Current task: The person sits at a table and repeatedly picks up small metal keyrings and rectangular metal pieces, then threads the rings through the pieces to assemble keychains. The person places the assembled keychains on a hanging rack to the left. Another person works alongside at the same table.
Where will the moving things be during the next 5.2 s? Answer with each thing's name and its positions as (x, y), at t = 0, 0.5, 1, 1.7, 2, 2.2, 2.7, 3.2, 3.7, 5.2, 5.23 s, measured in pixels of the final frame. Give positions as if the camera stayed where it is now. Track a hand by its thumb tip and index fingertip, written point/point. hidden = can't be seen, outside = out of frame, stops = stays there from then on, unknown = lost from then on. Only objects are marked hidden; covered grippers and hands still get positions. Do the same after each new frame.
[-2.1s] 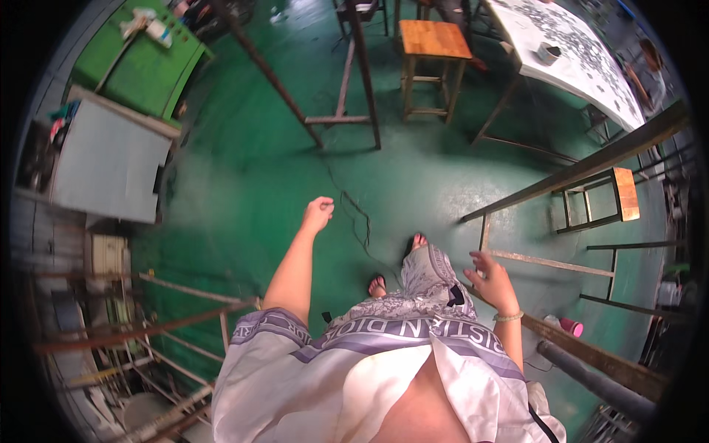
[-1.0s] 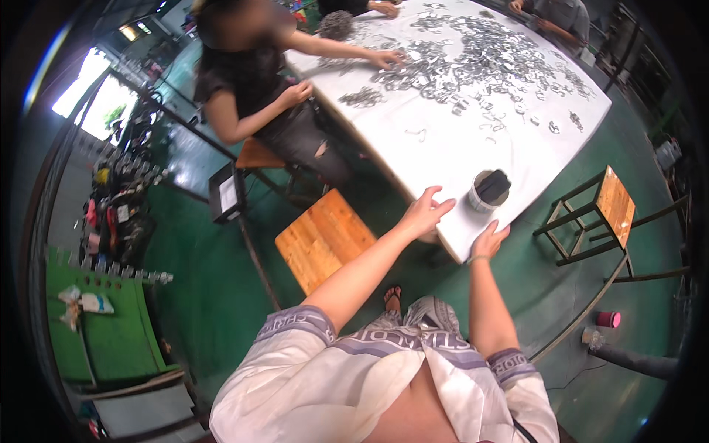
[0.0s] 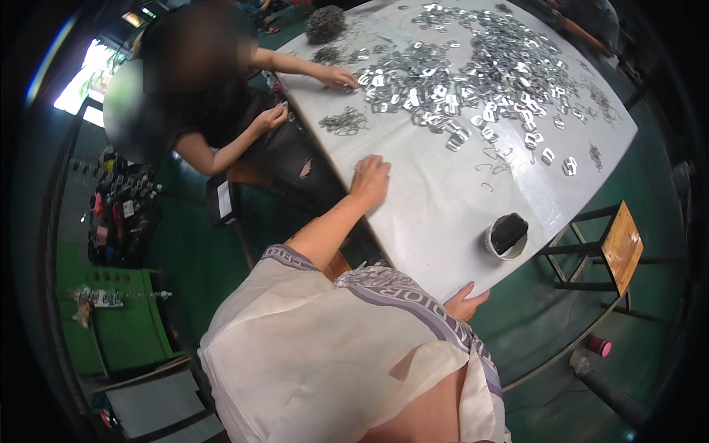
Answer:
left hand: (387, 178)/(390, 165) (494, 186)/(503, 170) (483, 158)/(487, 153) (426, 212)/(434, 203) (408, 191)/(417, 184) (406, 150)/(412, 143) (527, 177)/(536, 171) (403, 131)/(404, 119) (440, 84)/(424, 71) (424, 177)/(430, 167) (422, 173)/(427, 163)
right hand: (472, 283)/(489, 288) (465, 296)/(480, 302) (470, 304)/(484, 311) (481, 299)/(495, 310) (477, 293)/(495, 296) (456, 248)/(475, 242) (449, 214)/(484, 209) (455, 218)/(488, 210) (457, 220)/(489, 211) stops

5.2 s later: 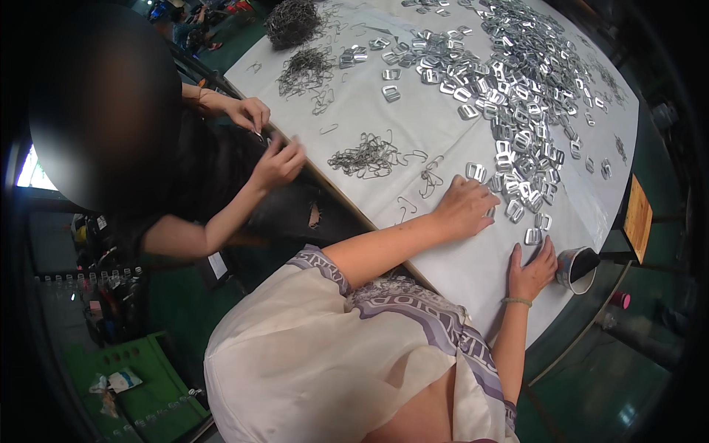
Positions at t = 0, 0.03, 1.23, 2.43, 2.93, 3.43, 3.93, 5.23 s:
silver metal buckle: (533, 236) (533, 236) (533, 236) (533, 236) (533, 236) (533, 236) (545, 238) (475, 239)
bent wire hook: hidden hidden hidden hidden hidden (405, 142) (423, 175) (472, 229)
left hand: (480, 214)/(485, 199) (477, 210)/(481, 196) (406, 160)/(406, 158) (411, 162)/(412, 163) (395, 155)/(396, 155) (404, 147)/(400, 143) (421, 179)/(419, 176) (465, 232)/(463, 227)
right hand: (519, 247)/(549, 238) (519, 247)/(549, 238) (523, 248)/(551, 238) (528, 244)/(545, 237) (529, 250)/(544, 243) (525, 251)/(539, 244) (540, 238)/(545, 239) (470, 244)/(474, 229)

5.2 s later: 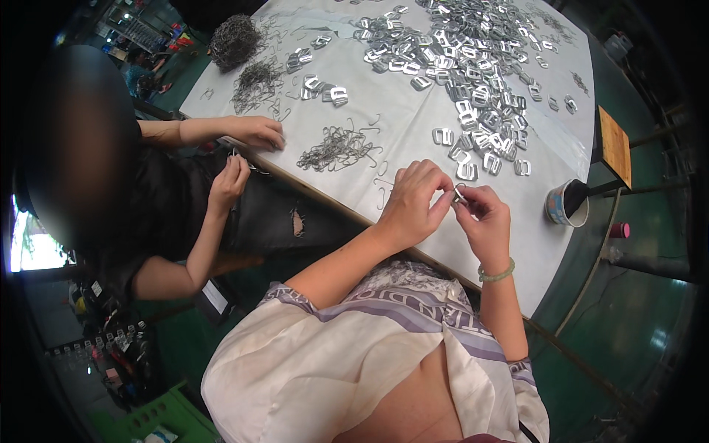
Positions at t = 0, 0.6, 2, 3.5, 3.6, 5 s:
silver metal buckle: (459, 196) (453, 196) hidden (457, 168) (454, 174) (417, 215)
silver metal buckle: hidden (500, 165) (478, 155) (467, 167) (471, 167) (431, 204)
left hand: (447, 195)/(444, 190) (445, 188)/(447, 183) (368, 128)/(369, 129) (443, 158)/(449, 154) (444, 162)/(449, 158) (370, 160)/(371, 159)
right hand: (456, 206)/(456, 190) (497, 168)/(504, 162) (487, 169)/(490, 163) (471, 179)/(473, 169) (476, 170)/(478, 163) (524, 171)/(522, 164)

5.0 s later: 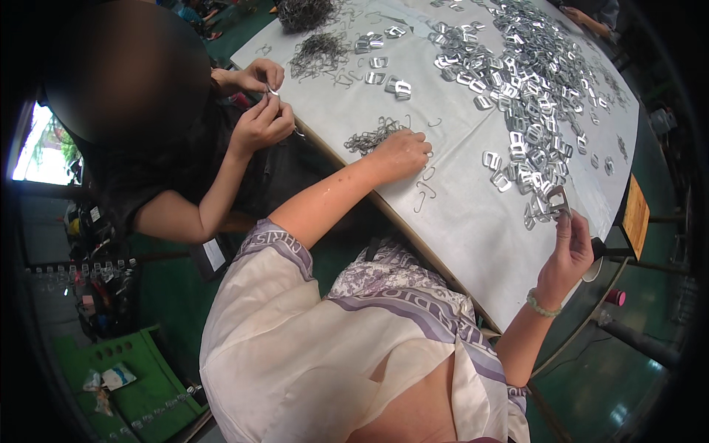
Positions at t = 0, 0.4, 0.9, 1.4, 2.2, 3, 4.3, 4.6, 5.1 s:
silver metal buckle: (530, 218) (530, 218) (530, 218) (481, 198) (522, 99) (480, 262) (405, 272) (429, 298) hidden
silver metal buckle: (541, 209) (541, 209) (541, 209) (488, 177) (517, 82) (471, 234) (414, 267) hidden hidden
silver metal buckle: (558, 202) (525, 204) (505, 213) (512, 170) (531, 60) (453, 179) (413, 280) (430, 304) (438, 291)
silver metal buckle: (554, 211) (554, 211) (554, 211) (554, 211) (554, 211) (554, 211) (554, 211) (550, 200) (459, 268)
bent wire hook: (427, 155) (434, 127) (510, 196) (521, 143) (522, 19) (440, 114) (418, 268) (440, 293) hidden
left hand: (416, 161)/(417, 161) (432, 138)/(430, 138) (503, 203)/(508, 196) (503, 151)/(511, 145) (518, 33)/(519, 30) (431, 152)/(425, 122) (402, 271)/(406, 267) (426, 299)/(430, 296) (437, 287)/(438, 280)
right hand: (562, 217)/(561, 210) (530, 217)/(530, 213) (505, 220)/(508, 213) (465, 374)/(467, 373) (472, 332)/(471, 332) (493, 318)/(494, 318) (530, 273)/(534, 260) (551, 200)/(557, 203) (469, 274)/(469, 270)

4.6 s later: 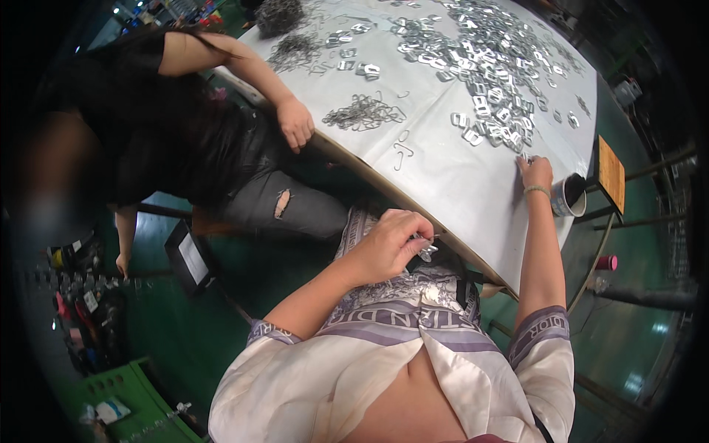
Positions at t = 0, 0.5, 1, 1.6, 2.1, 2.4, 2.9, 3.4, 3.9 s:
silver metal buckle: (430, 247) (435, 237) (440, 241) (445, 246) (442, 239) hidden hidden hidden hidden
silver metal buckle: (525, 159) (451, 212) (440, 225) (458, 236) (454, 230) (450, 237) (438, 229) (425, 224) (431, 248)
bent wire hook: (399, 161) (399, 161) (399, 161) (421, 185) (444, 212) (443, 219) (443, 214) (432, 208) hidden
left hand: (425, 242)/(428, 239) (433, 233)/(432, 225) (429, 234)/(428, 228) (408, 158)/(407, 157) (439, 221)/(437, 218) (439, 224)/(429, 219) (436, 221)/(438, 217) (426, 219)/(428, 212) (429, 244)/(429, 238)
right hand: (526, 160)/(533, 163) (462, 221)/(461, 218) (450, 235)/(450, 231) (464, 245)/(464, 242) (462, 240)/(461, 236) (451, 237)/(452, 233) (463, 234)/(464, 225) (499, 233)/(497, 228) (525, 154)/(527, 141)

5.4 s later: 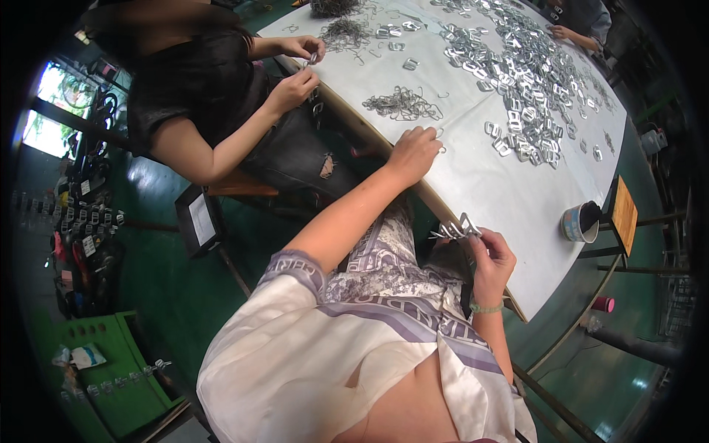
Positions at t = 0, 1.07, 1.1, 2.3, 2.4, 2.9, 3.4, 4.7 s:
silver metal buckle: (470, 227) (461, 227) (462, 225) (459, 241) (456, 243) (461, 231) hidden (450, 229)
silver metal buckle: hidden hidden hidden (527, 152) (523, 147) (482, 200) (467, 209) (460, 228)
left hand: (437, 153)/(437, 150) (438, 160)/(436, 159) (441, 161)/(440, 160) (451, 236)/(457, 232) (450, 239)/(455, 235) (458, 229)/(461, 223) (451, 228)/(453, 223) (413, 121)/(421, 116)
right hand: (472, 238)/(474, 232) (464, 237)/(466, 231) (465, 236)/(467, 231) (522, 159)/(528, 147) (520, 153)/(525, 141) (488, 203)/(490, 195) (470, 218)/(472, 215) (459, 237)/(464, 234)

